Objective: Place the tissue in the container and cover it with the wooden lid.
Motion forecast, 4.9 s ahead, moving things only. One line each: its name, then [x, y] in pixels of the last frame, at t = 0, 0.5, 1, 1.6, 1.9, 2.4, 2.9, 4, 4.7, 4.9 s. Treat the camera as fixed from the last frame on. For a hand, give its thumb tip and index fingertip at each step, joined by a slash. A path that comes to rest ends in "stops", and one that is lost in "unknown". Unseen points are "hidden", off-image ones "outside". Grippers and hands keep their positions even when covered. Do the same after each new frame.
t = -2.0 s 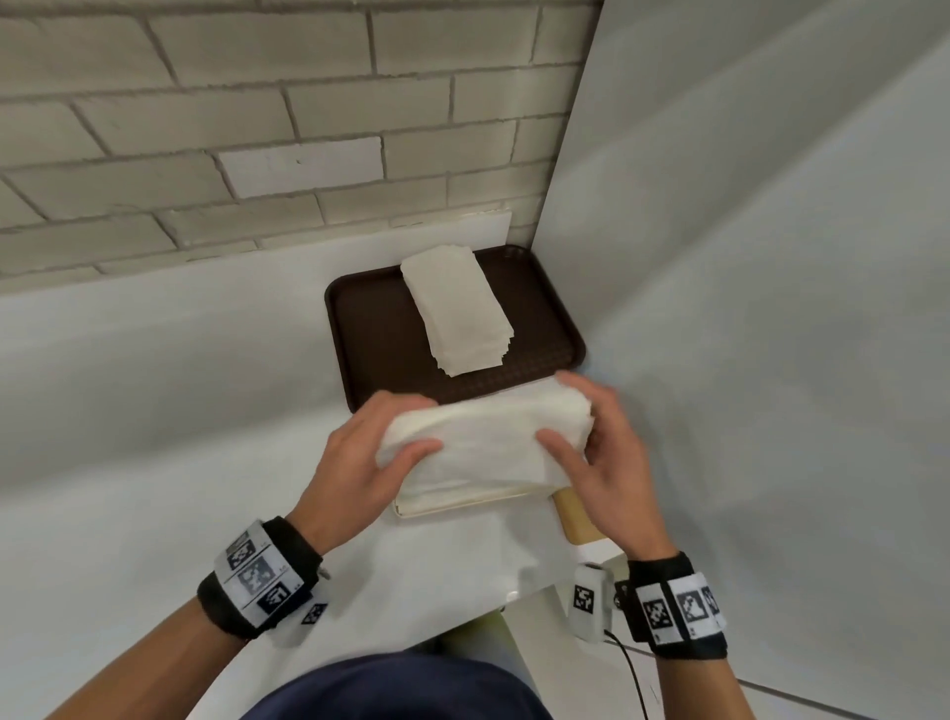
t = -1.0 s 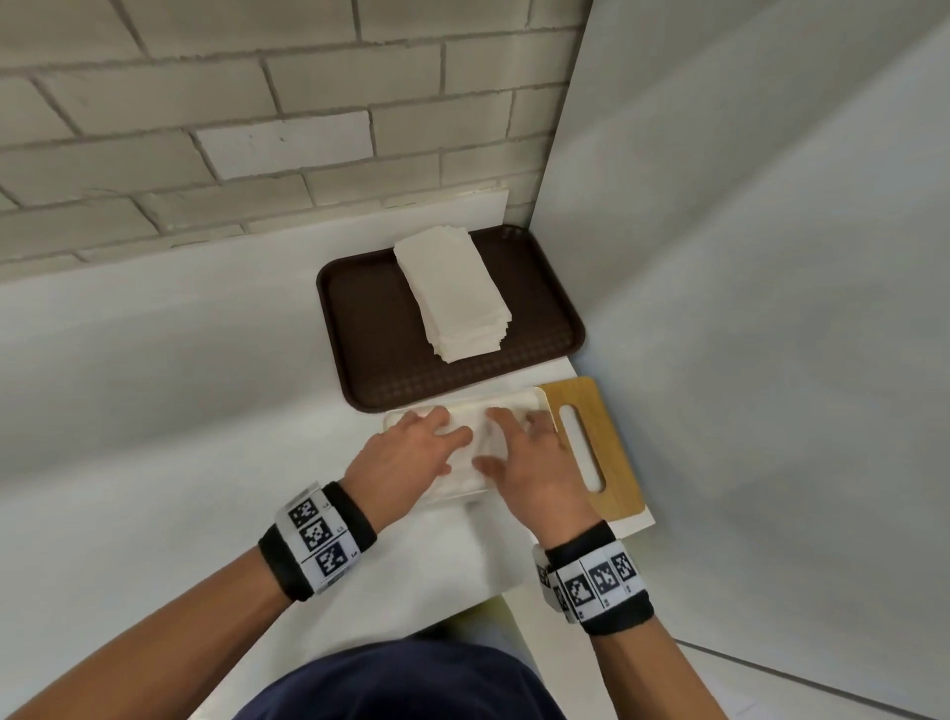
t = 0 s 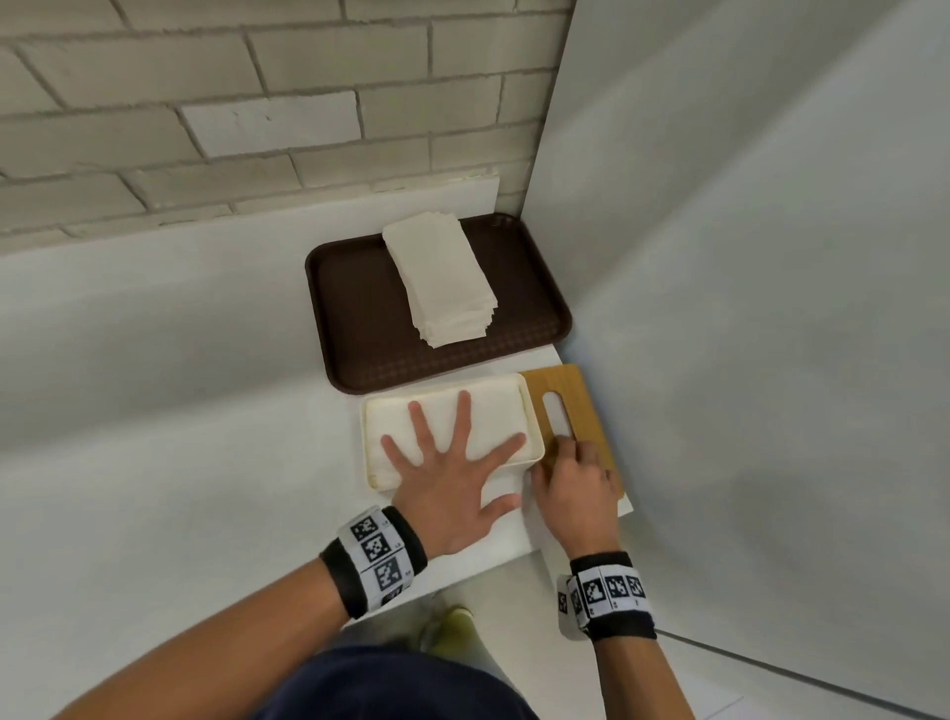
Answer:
slotted wooden lid: [570, 425] [580, 394] [445, 454] [445, 461] [443, 450] [436, 448] [444, 462] stops
left hand: [522, 493]/[520, 430] [451, 472]/[518, 433] [430, 529]/[435, 469] [424, 516]/[390, 391] [419, 512]/[397, 397] [468, 488]/[391, 391] [461, 484]/[390, 392] stops
right hand: [536, 467]/[557, 453] [555, 446]/[574, 402] [473, 477]/[451, 429] [491, 491]/[457, 388] [490, 491]/[460, 380] [474, 420]/[476, 370] [446, 432]/[416, 434] [438, 432]/[426, 434] [441, 437]/[419, 436] [433, 445]/[431, 444]

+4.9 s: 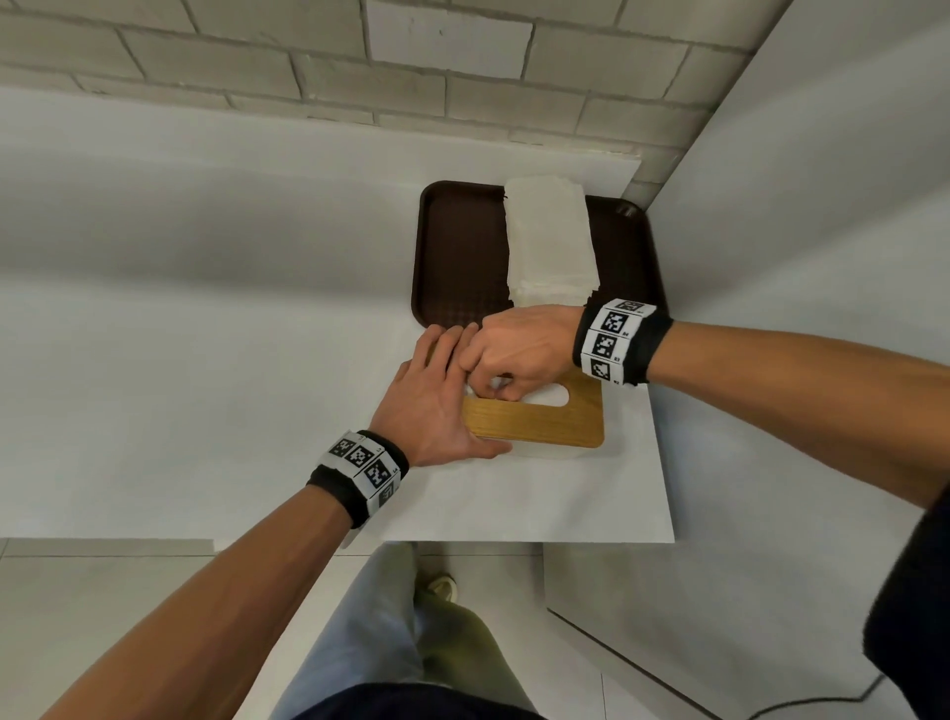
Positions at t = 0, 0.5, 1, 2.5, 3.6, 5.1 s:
stack of white tissues: [531, 395] [514, 387] [510, 390] [499, 381] [514, 372] [521, 369]
left hand: [511, 446]/[472, 332] [513, 444]/[476, 336] [513, 444]/[476, 338] [515, 445]/[473, 333] [534, 387]/[483, 377] [474, 384]/[470, 366]
right hand: [497, 398]/[495, 396] [507, 370]/[514, 363] [501, 377]/[510, 373] [511, 395]/[531, 371] [545, 376]/[560, 363] [541, 394]/[582, 394]

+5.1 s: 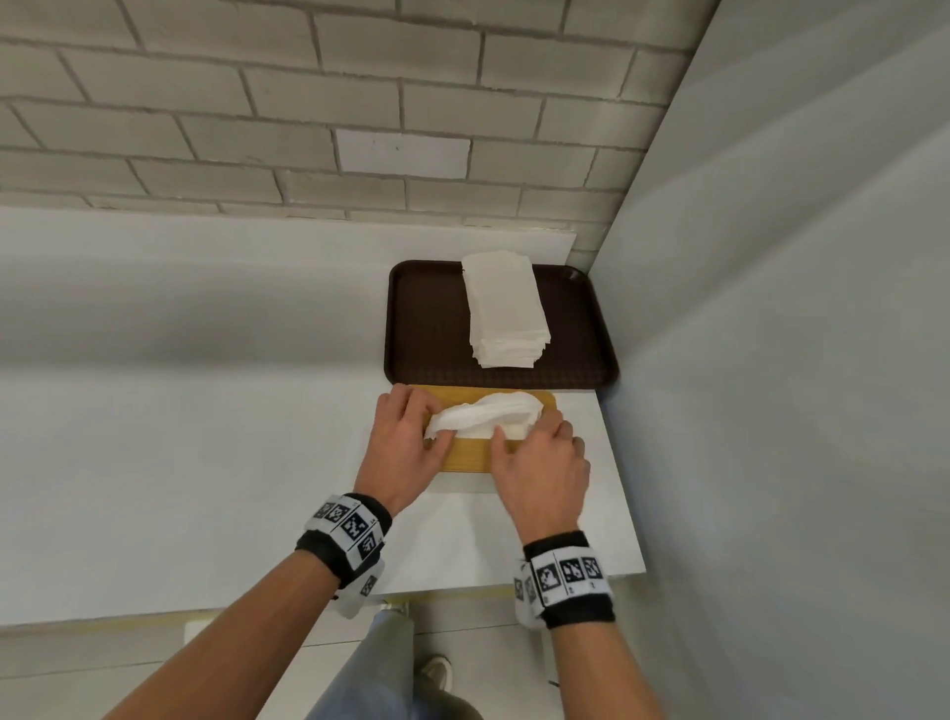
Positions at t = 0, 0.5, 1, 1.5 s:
left hand: [442, 432]/[437, 416] [438, 410]/[436, 411] [437, 396]/[440, 392] [418, 390]/[437, 398]
right hand: [502, 436]/[540, 434] [516, 421]/[515, 403] [521, 400]/[517, 414] [531, 381]/[520, 406]

